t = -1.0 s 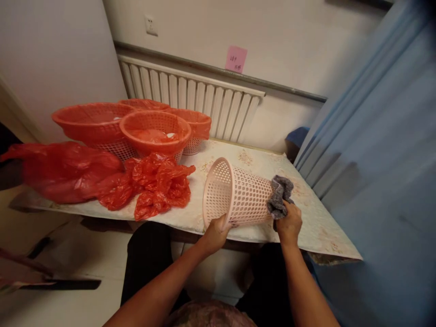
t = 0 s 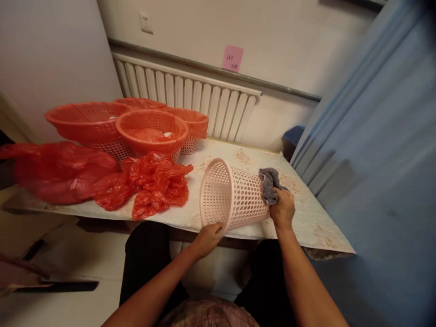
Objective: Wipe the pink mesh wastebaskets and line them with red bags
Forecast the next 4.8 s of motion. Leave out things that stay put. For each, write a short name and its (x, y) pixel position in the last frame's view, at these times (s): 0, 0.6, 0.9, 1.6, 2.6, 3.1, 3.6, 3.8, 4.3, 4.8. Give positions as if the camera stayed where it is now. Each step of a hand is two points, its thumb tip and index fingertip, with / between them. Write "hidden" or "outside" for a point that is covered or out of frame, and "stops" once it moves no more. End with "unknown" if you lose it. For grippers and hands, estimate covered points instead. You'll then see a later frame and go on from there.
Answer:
pink mesh wastebasket: (234, 196) (231, 194) (232, 190) (235, 188) (235, 189) (235, 191) (228, 190) (230, 192) (224, 182) (223, 176)
gray cleaning cloth: (270, 185) (237, 196) (257, 184) (263, 180) (282, 195) (273, 212) (255, 183) (222, 183) (246, 173) (253, 169)
left hand: (225, 231)/(227, 231) (228, 210)/(234, 202) (216, 209)/(220, 206) (210, 204)/(210, 201) (211, 209)/(214, 204) (210, 213)/(214, 207) (213, 213)/(218, 206) (216, 209)/(221, 205) (211, 213)/(216, 206) (208, 202)/(211, 202)
right hand: (274, 195)/(271, 187) (245, 210)/(238, 198) (261, 193)/(258, 185) (261, 188)/(258, 189) (277, 202)/(279, 197) (266, 212)/(266, 210) (252, 194)/(251, 184) (224, 202)/(218, 185) (247, 192)/(242, 177) (252, 182)/(248, 174)

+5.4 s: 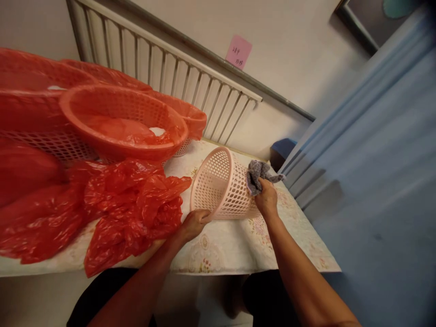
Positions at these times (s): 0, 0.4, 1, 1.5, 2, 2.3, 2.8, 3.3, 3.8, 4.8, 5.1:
gray cleaning cloth: (259, 175) (242, 175) (242, 179) (241, 182) (257, 186) (271, 194) (243, 182) (264, 189) (244, 186) (264, 196) (243, 188)
left hand: (211, 215)/(209, 223) (210, 219)/(213, 213) (212, 219)/(213, 219) (215, 218)/(214, 215) (210, 214)/(208, 221) (213, 220)/(208, 226) (215, 221)/(214, 220) (211, 217)/(207, 225) (215, 222)/(210, 227) (216, 223)/(208, 228) (215, 222)/(213, 223)
right hand: (253, 187)/(251, 179) (234, 203)/(227, 184) unknown

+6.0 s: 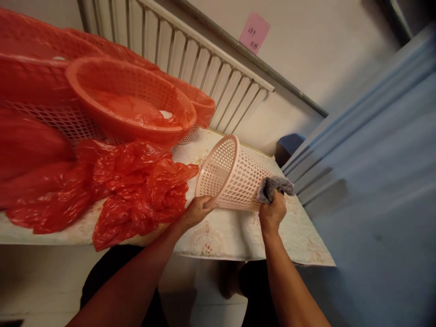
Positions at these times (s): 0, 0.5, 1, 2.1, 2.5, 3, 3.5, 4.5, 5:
gray cleaning cloth: (275, 188) (253, 179) hidden (271, 191) (252, 182) (277, 197) (250, 187) (250, 178) (249, 174)
right hand: (267, 201)/(265, 192) (246, 204)/(242, 185) unknown

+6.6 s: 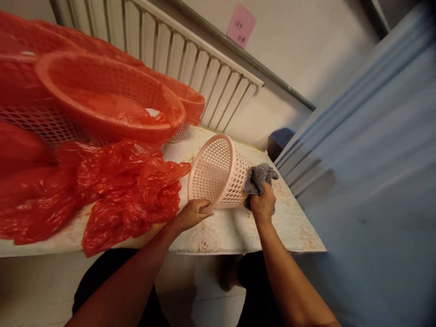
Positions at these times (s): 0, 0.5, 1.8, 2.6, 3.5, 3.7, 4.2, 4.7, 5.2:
pink mesh wastebasket: (222, 175) (224, 171) (227, 179) (262, 212) (250, 213) (250, 212) (254, 208) (242, 196) (258, 208)
gray cleaning cloth: (259, 180) (247, 174) hidden (288, 216) (260, 217) (264, 218) (257, 210) (258, 208) (272, 207)
left hand: (212, 212)/(208, 214) (205, 206)/(208, 206) (214, 217)/(215, 220) (271, 248)/(267, 234) (251, 245)/(243, 234) (250, 244)/(240, 234) (246, 215)/(234, 210) (241, 227)/(233, 222) (259, 221)/(249, 225)
right hand: (256, 192)/(253, 182) (246, 192)/(242, 177) unknown

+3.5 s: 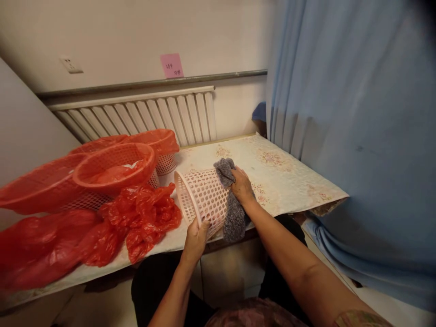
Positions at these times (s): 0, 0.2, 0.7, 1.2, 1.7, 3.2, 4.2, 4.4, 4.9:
pink mesh wastebasket: (206, 199) (206, 198) (208, 194) (203, 189) (210, 193) (210, 196) (211, 194) (209, 193) (207, 192)
gray cleaning cloth: (231, 197) (233, 197) (203, 195) (228, 191) (222, 187) (218, 193) (217, 192) (217, 189) (235, 192)
left hand: (207, 220)/(211, 215) (206, 219)/(209, 216) (191, 202)/(200, 202) (205, 211)/(208, 210) (207, 201)/(213, 207) (194, 191)/(204, 187) (201, 219)/(211, 217) (199, 217)/(212, 215) (198, 214)/(211, 212)
right hand: (235, 182)/(228, 173) (239, 179)/(234, 174) (201, 206)/(190, 190) (232, 179)/(228, 173) (218, 193)/(213, 186) (200, 204)/(195, 193) (201, 208)/(196, 196) (206, 204)/(200, 191) (235, 177)/(234, 173)

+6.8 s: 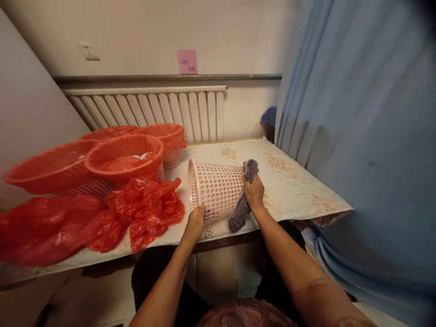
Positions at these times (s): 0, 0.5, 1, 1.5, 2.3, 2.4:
gray cleaning cloth: (244, 193) (227, 187) (224, 195) (239, 188) (228, 194) (226, 199)
right hand: (246, 178)/(246, 176) (208, 191)/(202, 183) (207, 216)/(202, 206) (242, 183)/(239, 174) (206, 210)/(199, 202) (209, 220)/(203, 215)

